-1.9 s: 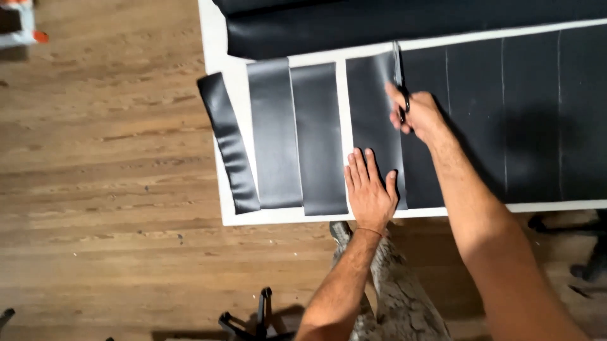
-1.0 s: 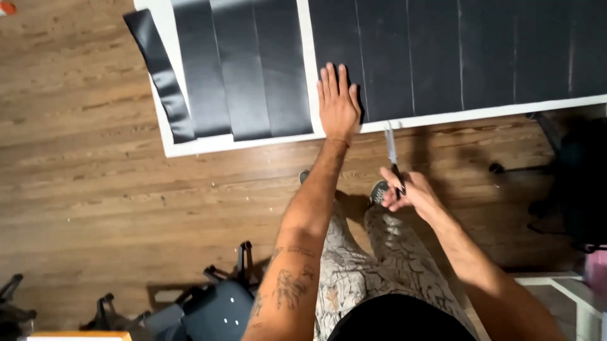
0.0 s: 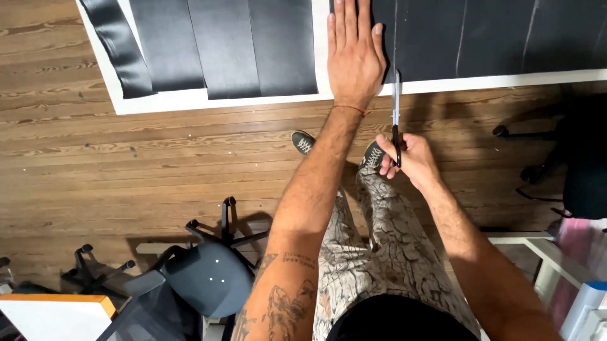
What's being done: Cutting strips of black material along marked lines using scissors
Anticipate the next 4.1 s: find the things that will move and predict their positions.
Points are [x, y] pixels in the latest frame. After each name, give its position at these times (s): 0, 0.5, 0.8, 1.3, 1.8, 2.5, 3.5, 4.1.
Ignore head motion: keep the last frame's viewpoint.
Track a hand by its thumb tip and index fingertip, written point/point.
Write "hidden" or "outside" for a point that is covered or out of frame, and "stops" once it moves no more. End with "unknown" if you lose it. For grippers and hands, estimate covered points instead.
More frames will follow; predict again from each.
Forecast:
black-handled scissors: [396, 121] [395, 114] [394, 106] [394, 91] [396, 68] [395, 32] outside outside
left hand: [378, 28]/outside [378, 27]/outside [377, 28]/outside [377, 27]/outside [377, 27]/outside [377, 27]/outside [395, 26]/outside [401, 28]/outside
right hand: [377, 139]/[382, 148] [375, 131]/[383, 144] [375, 123]/[383, 138] [373, 103]/[378, 121] [376, 82]/[390, 106] [373, 39]/[384, 71] outside/[389, 5] outside

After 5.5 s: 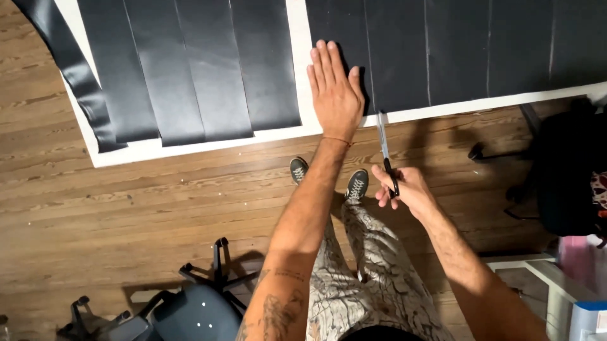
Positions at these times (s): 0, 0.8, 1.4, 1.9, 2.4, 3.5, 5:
black-handled scissors: [386, 156] [384, 149] [382, 140] [380, 129] [377, 119] [376, 82] [368, 7]
right hand: [374, 170]/[381, 187] [369, 162]/[374, 175] [367, 151]/[372, 165] [364, 141]/[376, 161] [362, 128]/[374, 152] [359, 89]/[373, 113] [348, 10]/[365, 41]

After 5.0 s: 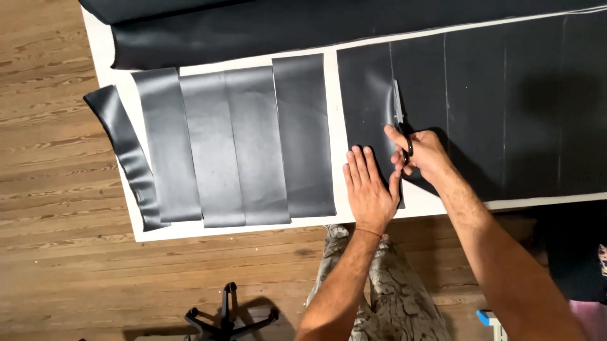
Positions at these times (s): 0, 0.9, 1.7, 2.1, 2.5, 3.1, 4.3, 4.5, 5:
black-handled scissors: [400, 121] [393, 74] [505, 279] [515, 273] [467, 246] [455, 235] [454, 225] [455, 222] [456, 211]
black leather strip: [369, 127] [369, 127] [350, 129] [341, 131] stops
left hand: [400, 169]/[366, 146] [399, 167]/[365, 146] [389, 188]/[361, 160] [432, 160]/[417, 138] [433, 161]/[421, 139] stops
right hand: [384, 124]/[396, 146] [376, 78]/[389, 103] [480, 293]/[510, 278] [480, 279]/[489, 286] [451, 258]/[460, 270] [438, 247]/[450, 261] [440, 238]/[450, 254] [438, 232]/[454, 254] [438, 222]/[452, 238]

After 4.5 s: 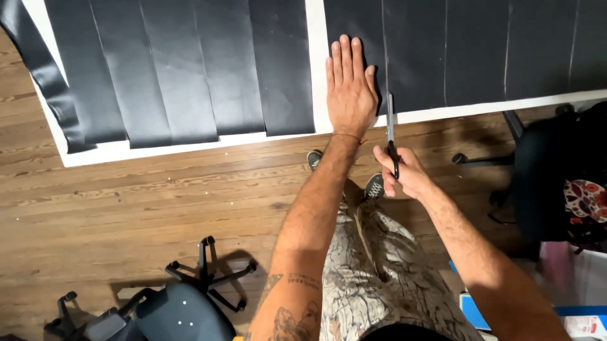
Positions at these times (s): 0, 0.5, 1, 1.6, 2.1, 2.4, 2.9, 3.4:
black-handled scissors: [391, 138] [391, 127] [390, 109] [389, 83] [388, 58] [387, 43] [386, 12] outside
right hand: [372, 150]/[390, 174] [372, 139]/[387, 157] [372, 122]/[380, 138] [369, 95]/[382, 117] [368, 70]/[379, 93] [367, 55]/[377, 79] [366, 25]/[376, 50] outside/[377, 15]

